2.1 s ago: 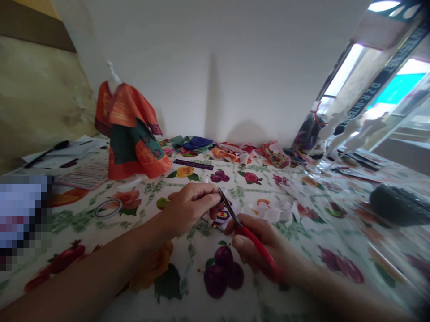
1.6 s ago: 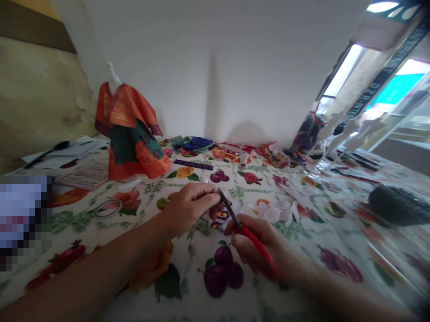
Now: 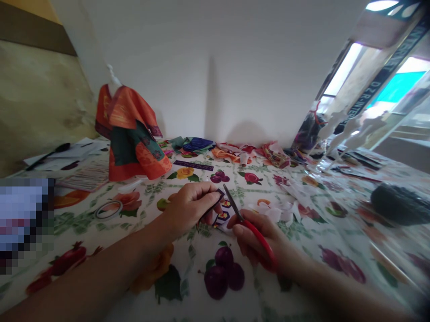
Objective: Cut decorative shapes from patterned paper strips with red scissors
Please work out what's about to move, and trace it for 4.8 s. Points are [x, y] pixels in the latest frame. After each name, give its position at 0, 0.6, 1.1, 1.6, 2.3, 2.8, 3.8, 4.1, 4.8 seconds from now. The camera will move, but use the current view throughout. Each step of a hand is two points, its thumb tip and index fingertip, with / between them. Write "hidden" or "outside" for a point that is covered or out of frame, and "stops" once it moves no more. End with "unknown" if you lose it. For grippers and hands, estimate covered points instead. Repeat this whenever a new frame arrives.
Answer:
purple-edged yellow patterned paper strip: [218, 201] [220, 204] [211, 204] [211, 207] [210, 216] [210, 217] [207, 217] stops
left hand: [224, 193]/[219, 210] [227, 198]/[221, 205] [219, 184]/[219, 179] [221, 186]/[220, 184] [226, 201]/[223, 208] [225, 205]/[220, 212] [224, 204]/[217, 206] stops
right hand: [228, 225]/[233, 235] [230, 219]/[236, 234] [228, 222]/[230, 232] [230, 223]/[230, 231] [231, 238]/[230, 239] [229, 238]/[230, 243] stops

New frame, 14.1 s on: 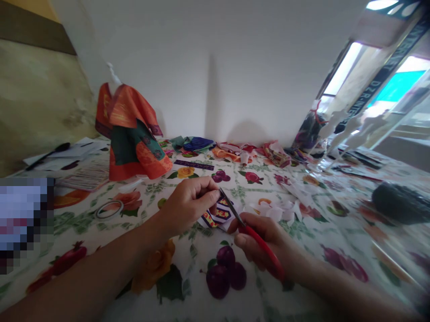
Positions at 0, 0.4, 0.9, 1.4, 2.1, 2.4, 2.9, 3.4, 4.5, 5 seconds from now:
red-handled scissors: [245, 228] [249, 217] [246, 219] [246, 222] [245, 227] [245, 227] [245, 227] [245, 226] [248, 213] [256, 199]
purple-edged yellow patterned paper strip: [208, 216] [209, 216] [210, 215] [207, 214] [209, 217] [209, 218] [209, 217] [208, 217] [232, 218] [234, 208]
left hand: [222, 193]/[220, 203] [224, 195]/[220, 198] [228, 196]/[222, 192] [229, 194]/[223, 197] [227, 199]/[222, 202] [227, 198]/[221, 201] [226, 198]/[221, 201] [226, 197]/[222, 200] [233, 203]/[226, 195] [225, 198]/[221, 192]
right hand: [229, 238]/[231, 242] [234, 218]/[233, 228] [230, 223]/[232, 230] [231, 229]/[231, 232] [232, 236]/[232, 241] [231, 237]/[232, 242] [231, 236]/[231, 241] [231, 236]/[231, 241] [234, 235]/[232, 218] [246, 213]/[238, 197]

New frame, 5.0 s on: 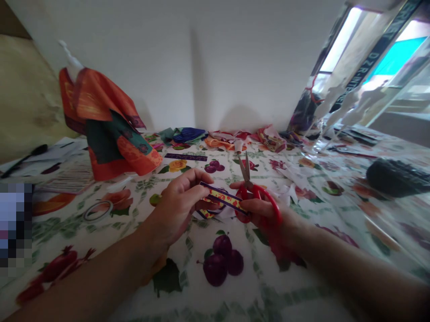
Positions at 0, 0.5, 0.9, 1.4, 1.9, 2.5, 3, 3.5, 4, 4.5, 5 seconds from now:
red-handled scissors: [249, 187] [252, 188] [248, 196] [254, 188] [255, 187] [258, 184] [261, 189] [251, 197] [241, 208] [237, 213] [236, 214]
purple-edged yellow patterned paper strip: [226, 199] [227, 210] [231, 209] [230, 206] [227, 199] [229, 200] [226, 196] [215, 185] [199, 173] [201, 176] [203, 178]
left hand: [215, 189]/[211, 183] [214, 175]/[219, 196] [239, 218]/[235, 206] [234, 215]/[223, 220] [221, 197]/[223, 211] [222, 188]/[213, 179] [251, 225]/[244, 219] [226, 185]/[220, 190] [217, 178]/[208, 178] [217, 182]/[212, 179] [218, 186]/[211, 182]
right hand: [238, 202]/[231, 186] [240, 208]/[233, 185] [233, 216]/[227, 191] [241, 204]/[236, 181] [242, 201]/[236, 180] [241, 199]/[237, 177] [239, 204]/[241, 178] [233, 212]/[232, 189] [223, 217]/[230, 216] [224, 225]/[235, 229] [225, 228]/[229, 232]

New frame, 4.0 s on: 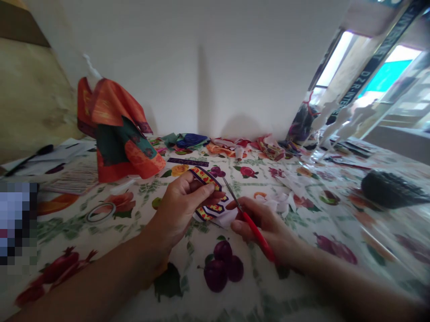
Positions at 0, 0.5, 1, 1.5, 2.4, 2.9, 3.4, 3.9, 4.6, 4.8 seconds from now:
red-handled scissors: [243, 214] [240, 219] [239, 220] [238, 219] [237, 219] [237, 219] [237, 218] [246, 201] [252, 196] [253, 198]
purple-edged yellow patterned paper strip: [204, 179] [206, 181] [208, 183] [206, 182] [206, 182] [206, 183] [209, 184] [220, 191] [235, 215] [237, 222]
left hand: [221, 184]/[212, 183] [221, 188]/[216, 185] [222, 191]/[216, 188] [221, 189]/[214, 185] [220, 189]/[213, 186] [220, 189]/[213, 186] [221, 191]/[215, 185] [232, 203]/[231, 189] [244, 233]/[240, 205] [251, 242]/[247, 236]
right hand: [226, 222]/[232, 222] [228, 229]/[237, 234] [228, 232]/[231, 237] [227, 230]/[237, 240] [225, 229]/[237, 238] [226, 228]/[237, 238] [225, 228]/[234, 236] [236, 204]/[229, 204] [239, 208]/[236, 186] [237, 212]/[235, 188]

